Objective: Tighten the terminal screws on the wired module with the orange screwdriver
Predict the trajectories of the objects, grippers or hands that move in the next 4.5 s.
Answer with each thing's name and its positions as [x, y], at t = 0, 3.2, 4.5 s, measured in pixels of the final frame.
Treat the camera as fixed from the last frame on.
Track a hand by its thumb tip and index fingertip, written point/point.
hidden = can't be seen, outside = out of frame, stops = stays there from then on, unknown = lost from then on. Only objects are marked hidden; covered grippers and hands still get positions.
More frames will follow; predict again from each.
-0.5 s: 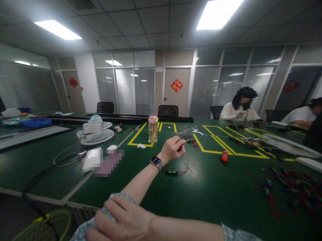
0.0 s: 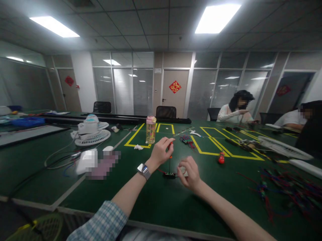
left hand: [172, 144]/[175, 140] [183, 149]/[184, 145] [175, 146]/[177, 144]
right hand: [178, 167]/[177, 168] [159, 219]/[161, 225] [170, 176]/[169, 175]

